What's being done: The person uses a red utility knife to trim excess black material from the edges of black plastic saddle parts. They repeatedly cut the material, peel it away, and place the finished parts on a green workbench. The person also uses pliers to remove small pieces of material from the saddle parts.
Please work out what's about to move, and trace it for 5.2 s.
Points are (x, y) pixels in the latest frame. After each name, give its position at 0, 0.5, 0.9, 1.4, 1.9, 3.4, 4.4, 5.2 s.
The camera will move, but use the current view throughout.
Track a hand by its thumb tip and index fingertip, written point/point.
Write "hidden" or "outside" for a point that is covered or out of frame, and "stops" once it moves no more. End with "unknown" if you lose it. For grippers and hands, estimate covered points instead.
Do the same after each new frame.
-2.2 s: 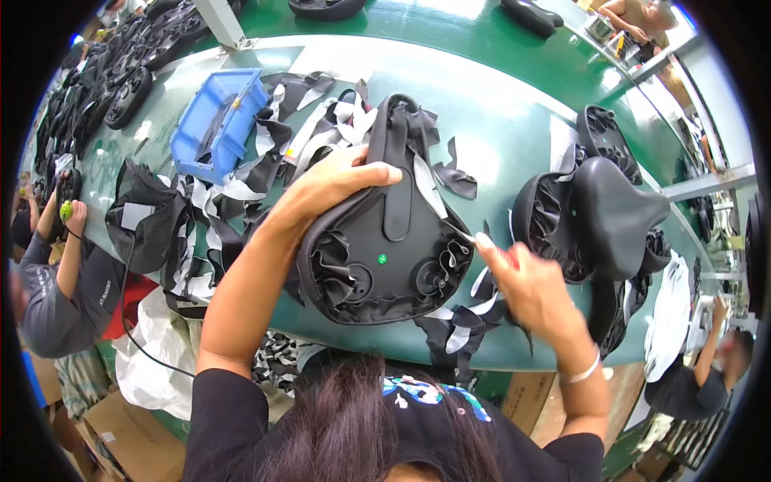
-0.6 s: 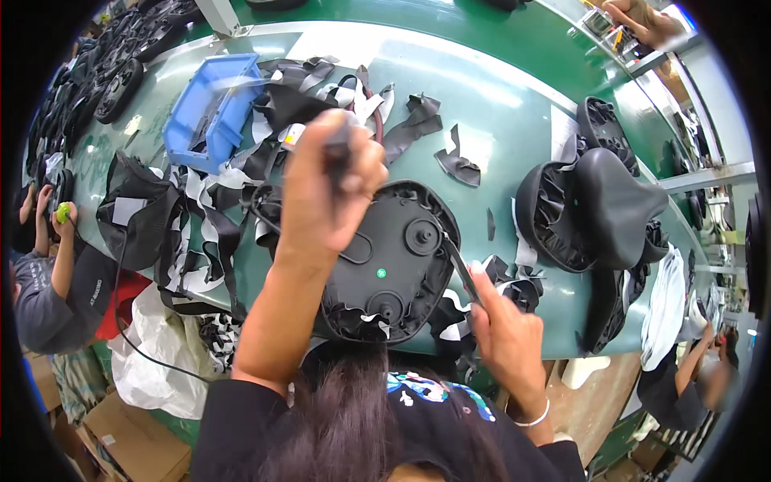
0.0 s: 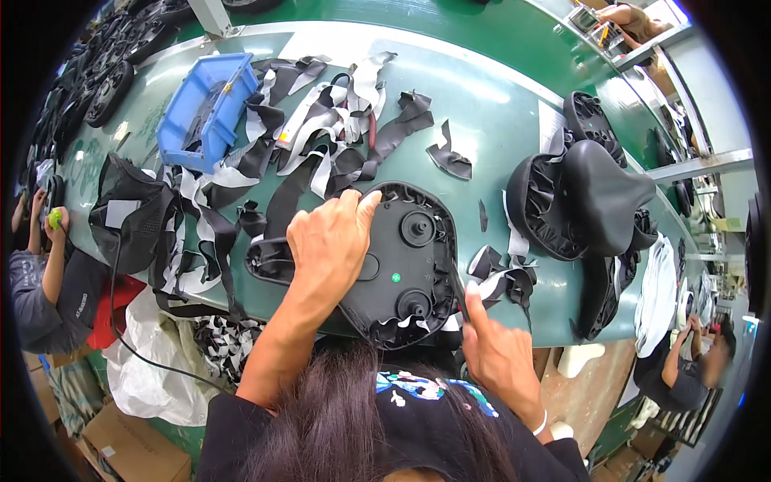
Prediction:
red utility knife: (464, 301) (465, 198) (494, 220) (473, 253) (495, 250) (562, 165) outside outside
black bicycle saddle: (379, 265) (380, 261) (372, 237) (370, 233) (426, 282) (392, 207) outside outside
left hand: (377, 196)/(354, 207) (366, 202)/(345, 211) (432, 218)/(421, 217) (354, 147)/(354, 148) (104, 162)/(132, 168) (367, 257)/(362, 228) (468, 147)/(455, 158) (459, 149)/(456, 154)
right hand: (470, 325)/(470, 286) (462, 240)/(470, 195) (488, 245)/(505, 202) (494, 279)/(484, 239) (513, 276)/(502, 240) (541, 189)/(561, 169) outside outside

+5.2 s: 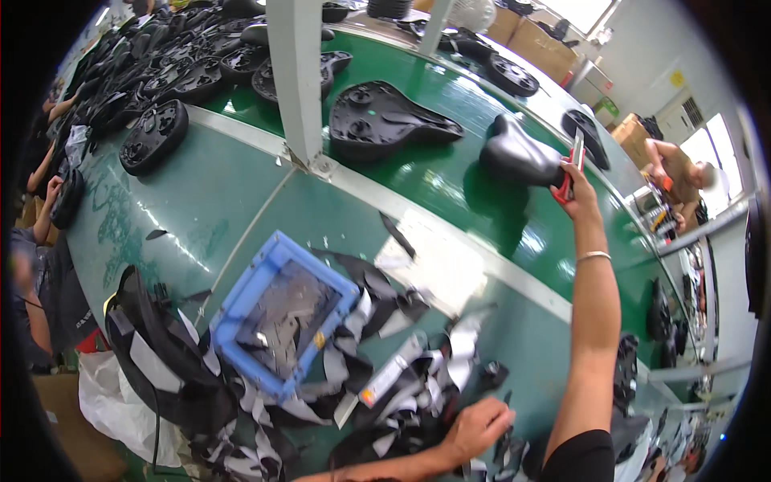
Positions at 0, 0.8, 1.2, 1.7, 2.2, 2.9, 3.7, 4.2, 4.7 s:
red utility knife: (571, 169) (584, 438) (512, 477) (538, 462) (497, 467) (497, 458) outside outside (487, 473)
black bicycle saddle: (520, 154) (556, 462) (555, 463) (451, 438) (428, 459) outside outside (403, 440) outside
bunch of black and white offcuts: hidden (441, 455) (332, 474) hidden hidden hidden hidden hidden hidden
left hand: (511, 416)/(505, 413) (415, 449)/(416, 435) outside/(349, 477) (431, 425)/(426, 405) (448, 464)/(440, 430) outside/(358, 472) (469, 477)/(463, 477) (475, 434)/(452, 434) outside
right hand: (565, 160)/(564, 156) (566, 456)/(585, 428) outside/(523, 476) (518, 472)/(524, 456) outside/(506, 472) (477, 474)/(509, 453) outside outside/(491, 478) (508, 481)/(490, 473)

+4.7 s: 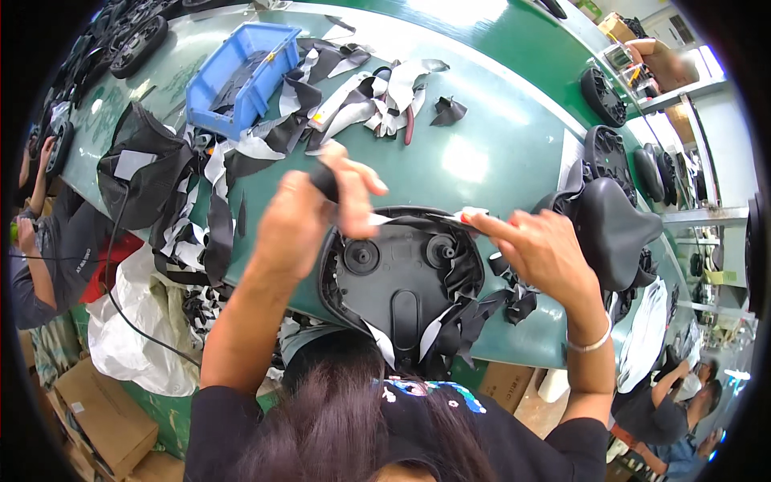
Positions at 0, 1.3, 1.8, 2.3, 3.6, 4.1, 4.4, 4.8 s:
red utility knife: (472, 221) (478, 222) (524, 258) (478, 297) (540, 64) (518, 228) (523, 271) (479, 270)
black bicycle saddle: (404, 283) (387, 268) (433, 225) (427, 231) outside stops
black bicycle saddle: hidden (575, 71) (575, 71) (575, 71) (538, 46) (465, 166) (403, 220) (399, 226)
left hand: (312, 142)/(350, 217) (272, 334)/(274, 306) (429, 300)/(439, 284) (446, 273)/(449, 265) (470, 161)/(462, 161) (445, 102)/(467, 128) (427, 151)/(418, 144) (428, 152)/(411, 152)
right hand: (505, 239)/(474, 215) (448, 252)/(487, 211) (512, 276)/(527, 248) (486, 312)/(468, 284) (531, 55)/(535, 58) (498, 239)/(499, 224) (506, 288)/(520, 257) (481, 300)/(489, 262)

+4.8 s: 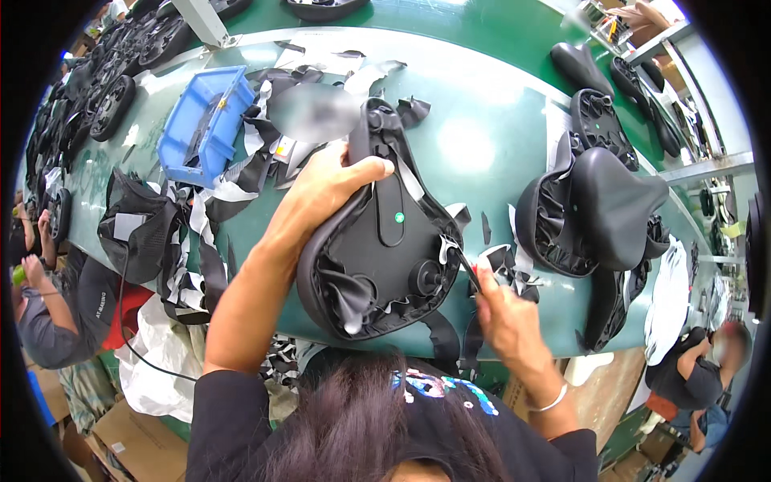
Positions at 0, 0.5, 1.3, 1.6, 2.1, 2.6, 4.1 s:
red utility knife: (471, 272) (452, 230) (470, 268) (429, 255) (445, 255) (438, 218) (482, 335)
black bicycle saddle: (379, 241) (364, 281) (352, 289) (350, 291) (345, 272) (353, 239) outside
left hand: (388, 164)/(377, 165) (334, 218)/(320, 211) (402, 252)/(390, 254) (401, 268)/(391, 263) (429, 224)/(418, 216) (369, 162)/(367, 150) (392, 178)/(377, 171)
right hand: (479, 301)/(478, 263) (446, 259)/(477, 201) (474, 288)/(484, 247) (458, 278)/(432, 243) (460, 283)/(452, 236) (459, 246)/(449, 204) (481, 354)/(498, 317)

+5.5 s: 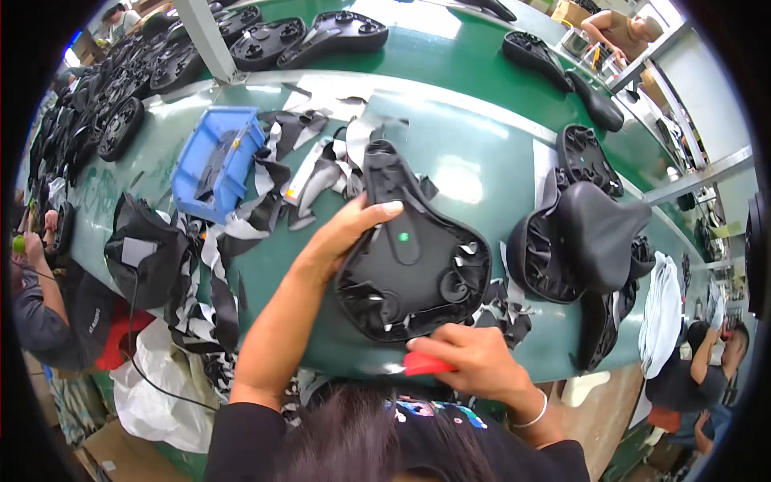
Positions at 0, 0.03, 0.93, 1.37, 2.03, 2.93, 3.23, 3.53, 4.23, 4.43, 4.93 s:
red utility knife: (426, 363) (442, 360) (491, 314) (454, 261) (463, 327) (443, 330) (448, 292) (454, 289) (451, 290) (454, 312) (513, 254)
black bicycle saddle: (410, 255) (403, 263) (362, 329) (369, 330) (378, 330) (360, 312) (365, 302) (368, 300) (368, 333) (373, 330) (362, 276)
left hand: (396, 201)/(403, 202) (390, 206)/(398, 205) (339, 271)/(320, 255) (408, 291)/(395, 268) (362, 244)/(363, 271) (344, 207)/(345, 226) (407, 262)/(393, 262) (354, 221)/(366, 219) (388, 281)/(376, 268) (334, 214)/(341, 222) (333, 214)/(329, 228)
right hand: (435, 370)/(417, 346) (446, 364)/(437, 338) (460, 342)/(478, 303) (444, 289)/(466, 232) (474, 354)/(474, 319) (458, 357)/(456, 321) (469, 317)/(460, 284) (480, 312)/(465, 281) (478, 313)/(456, 276) (472, 337)/(462, 297) (486, 270)/(523, 228)

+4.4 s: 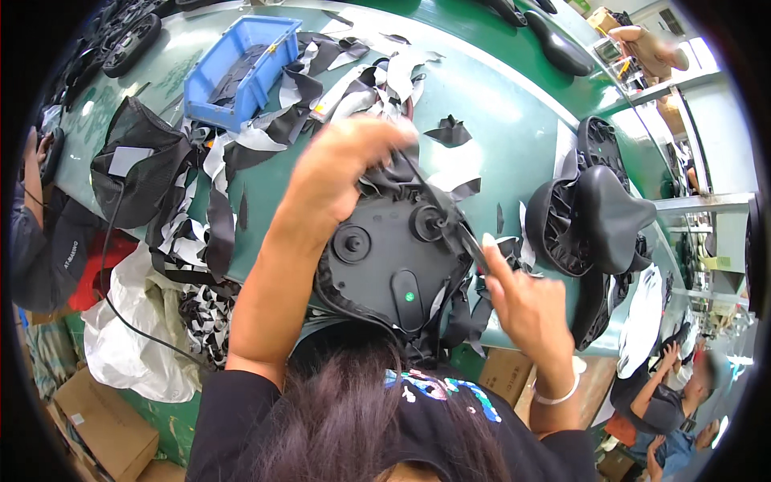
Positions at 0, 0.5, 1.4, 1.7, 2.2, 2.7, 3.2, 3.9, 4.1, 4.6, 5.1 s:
red utility knife: (477, 254) (542, 206) outside (548, 58) (548, 48) (489, 133) (503, 235) (498, 286) (485, 200) (501, 243) (468, 241)
black bicycle saddle: (395, 259) (386, 202) outside outside outside outside hidden hidden hidden hidden hidden
black bicycle saddle: (500, 10) (500, 10) outside (491, 42) (517, 112) stops
black bicycle saddle: (560, 46) (560, 46) (560, 46) (560, 46) (521, 26) (480, 49) (389, 207) (379, 241) (375, 248) (378, 258) (388, 248)
left hand: (389, 118)/(392, 131) (367, 133)/(356, 149) (476, 169)/(464, 167) (472, 158)/(460, 160) (472, 161)/(459, 162) (412, 68)/(441, 90) (412, 138)/(403, 146) (355, 186)/(346, 179) (343, 203)/(313, 182) (445, 222)/(425, 224) (425, 167)/(428, 162)
right hand: (490, 284)/(489, 240) (517, 215)/(553, 185) outside (537, 59)/(531, 54) (542, 35)/(549, 37) (521, 138)/(505, 110) (506, 259)/(516, 218) (476, 293)/(502, 256) (473, 221)/(501, 178) (501, 265)/(508, 223) (472, 274)/(482, 229)

